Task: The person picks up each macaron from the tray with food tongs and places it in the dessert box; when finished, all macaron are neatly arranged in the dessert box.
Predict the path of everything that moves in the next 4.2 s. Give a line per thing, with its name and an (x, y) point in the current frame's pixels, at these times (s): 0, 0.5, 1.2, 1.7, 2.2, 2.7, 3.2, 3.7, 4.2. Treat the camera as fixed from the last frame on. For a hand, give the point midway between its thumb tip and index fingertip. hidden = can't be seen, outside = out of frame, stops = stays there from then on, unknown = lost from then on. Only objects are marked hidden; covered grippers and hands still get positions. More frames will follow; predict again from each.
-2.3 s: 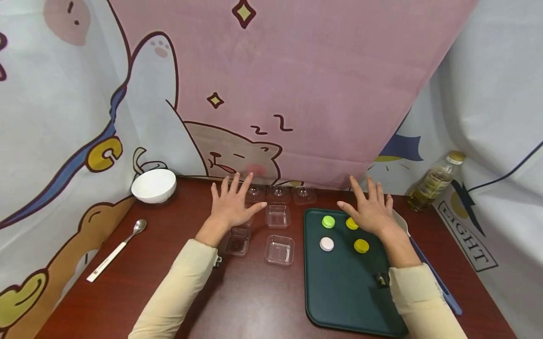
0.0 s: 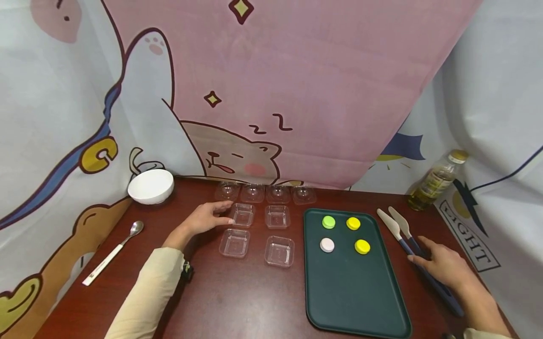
blue and cream food tongs: (418, 256) (418, 256) (418, 254) (420, 250) (423, 245) (425, 243) (420, 243) (409, 244) (398, 244)
right hand: (422, 248) (423, 253) (422, 252) (427, 252) (433, 247) (436, 246) (429, 245) (417, 249) (406, 248)

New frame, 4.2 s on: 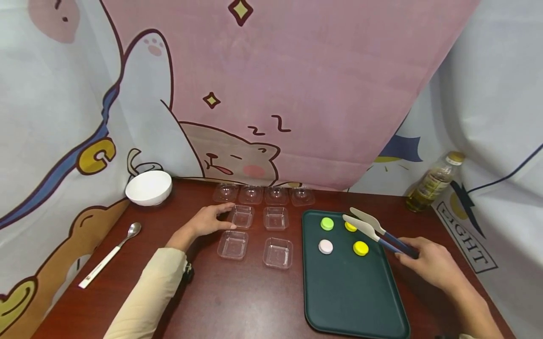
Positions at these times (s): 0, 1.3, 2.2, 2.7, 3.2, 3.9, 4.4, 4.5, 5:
blue and cream food tongs: (396, 245) (376, 246) (375, 246) (375, 245) (369, 237) (343, 223) (326, 217) (323, 217) (310, 215)
green macaron: (327, 224) (327, 224) (327, 223) (328, 221) (320, 212) (294, 204) (278, 200) (276, 199) (263, 200)
right hand: (405, 249) (386, 251) (383, 252) (385, 249) (379, 240) (352, 227) (334, 221) (331, 219) (318, 218)

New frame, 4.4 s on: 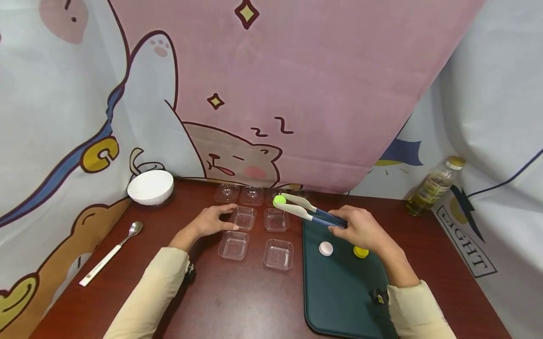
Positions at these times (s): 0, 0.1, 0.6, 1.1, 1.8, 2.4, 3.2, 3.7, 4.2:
blue and cream food tongs: (327, 218) (324, 218) (311, 216) (297, 219) (284, 222) (284, 224) (285, 224) (284, 224) (289, 223)
green macaron: (279, 202) (277, 201) (265, 201) (253, 206) (243, 213) (244, 217) stops
right hand: (335, 223) (332, 221) (319, 220) (306, 221) (293, 225) (293, 228) (294, 228) (294, 228) (298, 226)

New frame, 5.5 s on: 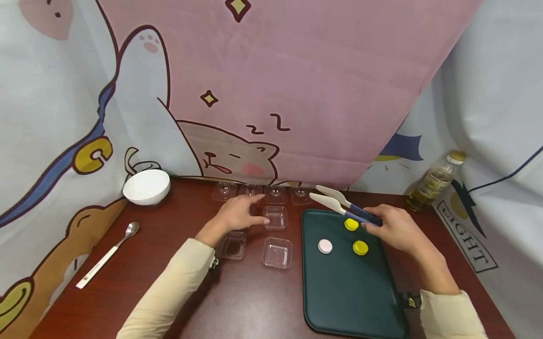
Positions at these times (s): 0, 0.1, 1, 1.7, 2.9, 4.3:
blue and cream food tongs: (359, 215) (363, 217) (396, 245) (396, 246) (393, 244) (358, 228)
yellow macaron: (351, 224) (351, 224) (351, 224) (351, 224) (349, 219) (312, 206)
right hand: (370, 219) (375, 223) (408, 250) (407, 252) (404, 251) (368, 232)

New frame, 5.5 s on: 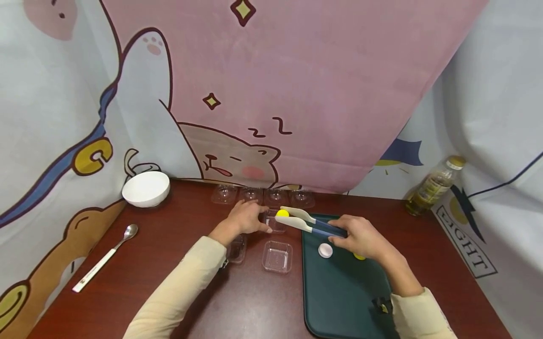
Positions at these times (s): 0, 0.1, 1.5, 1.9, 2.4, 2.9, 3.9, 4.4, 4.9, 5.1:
blue and cream food tongs: (326, 230) (325, 229) (316, 233) (316, 234) (316, 234) (328, 233) (373, 253) (378, 263) (379, 270) (379, 272)
left hand: (276, 219) (276, 220) (276, 220) (276, 220) (276, 220) (276, 220) (255, 209) (227, 234) (230, 243) (231, 246)
right hand: (335, 232) (334, 233) (327, 237) (327, 237) (328, 237) (339, 235) (380, 258) (385, 268) (388, 277) (389, 279)

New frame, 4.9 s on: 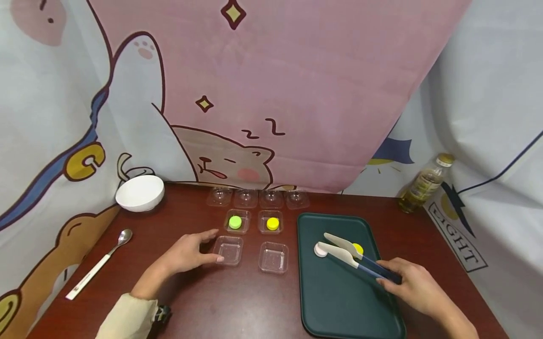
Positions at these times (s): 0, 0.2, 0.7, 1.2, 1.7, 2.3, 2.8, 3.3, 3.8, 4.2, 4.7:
blue and cream food tongs: (373, 267) (374, 269) (373, 271) (370, 274) (371, 272) (369, 265) (353, 253) (334, 247) (311, 244) (296, 248) (285, 250)
pale pink macaron: (320, 250) (320, 250) (320, 250) (321, 249) (321, 248) (318, 240) (299, 233) (280, 231) (256, 235) (244, 241) (236, 245)
right hand: (382, 274) (383, 276) (383, 279) (378, 281) (381, 279) (377, 269) (360, 257) (341, 250) (317, 247) (304, 251) (293, 254)

